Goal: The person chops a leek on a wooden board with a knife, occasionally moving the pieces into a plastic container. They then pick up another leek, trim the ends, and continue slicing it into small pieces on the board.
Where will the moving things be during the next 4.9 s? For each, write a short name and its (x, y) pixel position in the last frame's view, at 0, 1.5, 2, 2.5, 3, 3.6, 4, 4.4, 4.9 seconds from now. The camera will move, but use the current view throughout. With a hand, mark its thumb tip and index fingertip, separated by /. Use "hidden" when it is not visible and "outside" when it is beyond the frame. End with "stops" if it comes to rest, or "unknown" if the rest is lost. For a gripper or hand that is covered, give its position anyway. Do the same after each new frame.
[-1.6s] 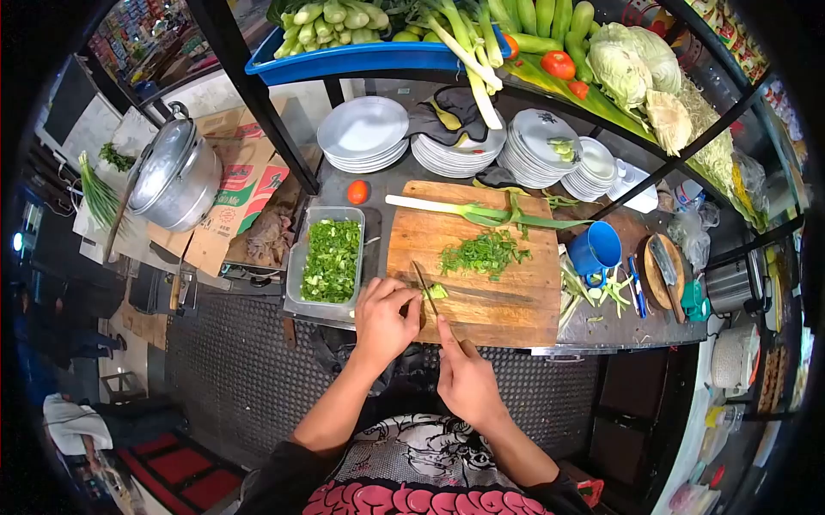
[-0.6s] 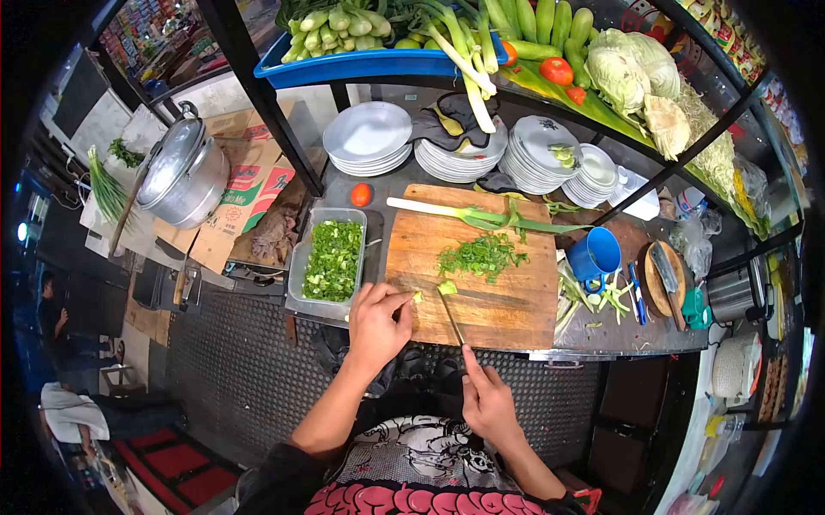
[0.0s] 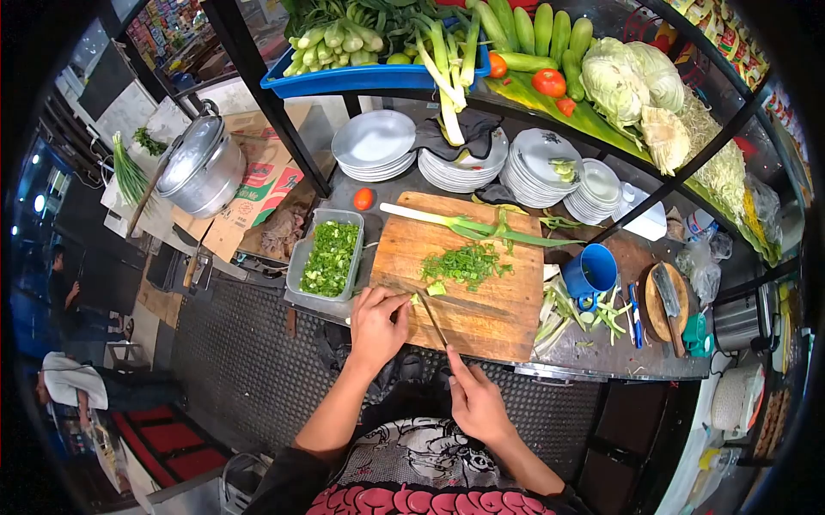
small kitchen knife: (440, 332) (441, 325) (427, 314) (439, 330) (424, 316) stops
right hand: (451, 385)/(450, 345) (459, 376)/(455, 334) (445, 369)/(439, 325) (454, 383)/(452, 340) (439, 366)/(434, 325) (440, 376)/(438, 333) stops

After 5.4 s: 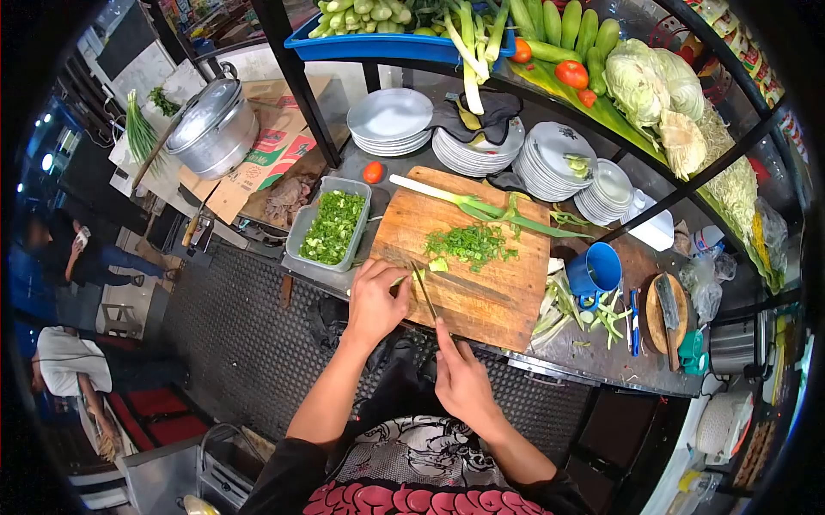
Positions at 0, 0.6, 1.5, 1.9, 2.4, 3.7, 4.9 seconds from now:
small kitchen knife: (431, 306) (426, 302) (423, 295) (452, 341) (429, 310) (427, 314) (433, 319)
right hand: (438, 363)/(442, 318) (432, 356)/(435, 313) (432, 349)/(432, 305) (459, 392)/(459, 353) (437, 362)/(438, 321) (433, 364)/(434, 326) (440, 369)/(441, 334)

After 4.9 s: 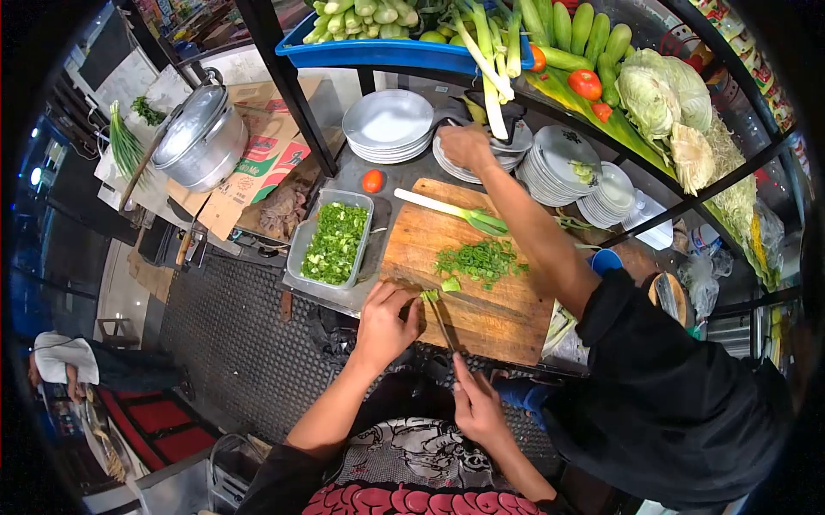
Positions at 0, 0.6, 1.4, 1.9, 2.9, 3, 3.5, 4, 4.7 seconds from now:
small kitchen knife: (447, 340) (437, 325) (460, 355) (438, 326) (453, 353) (454, 347) (434, 326) (428, 317) (448, 336)
right hand: (457, 388)/(456, 355) (446, 373)/(445, 337) (465, 400)/(465, 369) (445, 375)/(446, 339) (464, 399)/(462, 367) (461, 393)/(462, 360) (439, 374)/(441, 339) (437, 369)/(439, 328) (456, 383)/(458, 347)

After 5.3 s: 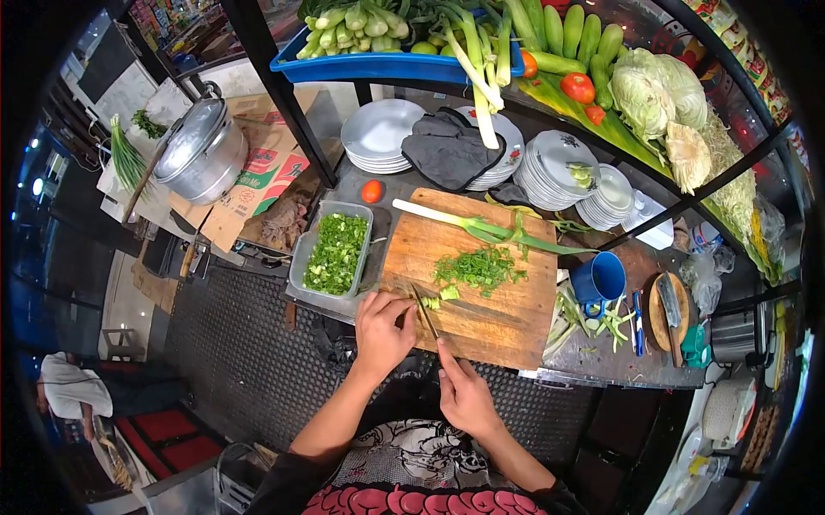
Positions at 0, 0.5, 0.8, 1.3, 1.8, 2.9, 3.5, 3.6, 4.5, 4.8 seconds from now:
small kitchen knife: (432, 326) (445, 349) (436, 335) (427, 322) (453, 355) (432, 334) (433, 334) (432, 333) (424, 324) (430, 336)
right hand: (442, 375)/(442, 336) (457, 399)/(456, 361) (444, 384)/(445, 346) (435, 375)/(436, 332) (462, 402)/(461, 369) (444, 383)/(441, 344) (442, 379)/(441, 345) (441, 379)/(440, 344) (435, 376)/(433, 334) (439, 387)/(439, 346)

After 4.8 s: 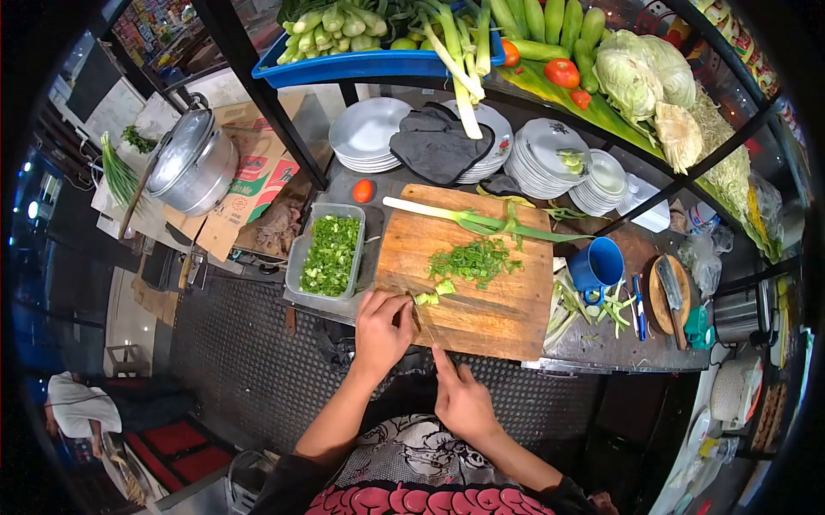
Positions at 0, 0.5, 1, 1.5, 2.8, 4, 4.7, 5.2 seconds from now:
small kitchen knife: (428, 332) (433, 333) (428, 326) (429, 330) (421, 317) (422, 319) (434, 334) (428, 323)
right hand: (440, 383)/(438, 342) (444, 381)/(443, 345) (439, 376)/(437, 336) (442, 378)/(437, 338) (434, 365)/(429, 325) (436, 371)/(431, 328) (448, 380)/(445, 344) (441, 374)/(437, 335)

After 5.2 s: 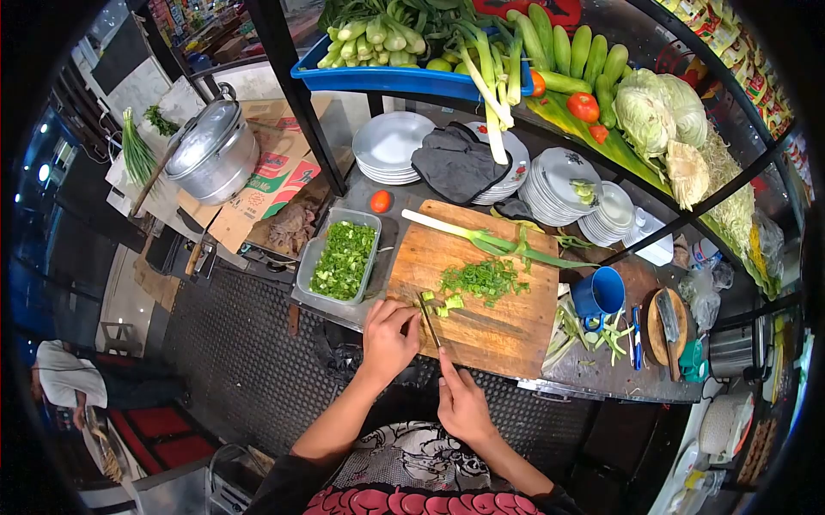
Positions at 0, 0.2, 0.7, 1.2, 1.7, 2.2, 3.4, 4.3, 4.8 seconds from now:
small kitchen knife: (434, 335) (432, 332) (452, 363) (454, 334) (477, 361) (481, 350) (483, 296) (490, 337) (453, 330)
pale green cut leek pieces: (449, 304) (449, 304) (449, 304) (456, 303) (459, 301) (459, 301) (482, 286) (476, 285) (476, 285)
left hand: (416, 316)/(416, 311) (416, 316)/(416, 311) (415, 316)/(414, 311) (401, 326)/(401, 320) (409, 315)/(409, 310) (422, 307)/(423, 303) (425, 315)/(430, 308) stops
right hand: (443, 385)/(443, 347) (438, 383)/(441, 341) (463, 410)/(462, 375) (459, 382)/(462, 346) (486, 385)/(490, 358) (497, 383)/(498, 364) (510, 334)/(497, 311) (491, 365)/(497, 336) (458, 379)/(464, 339)

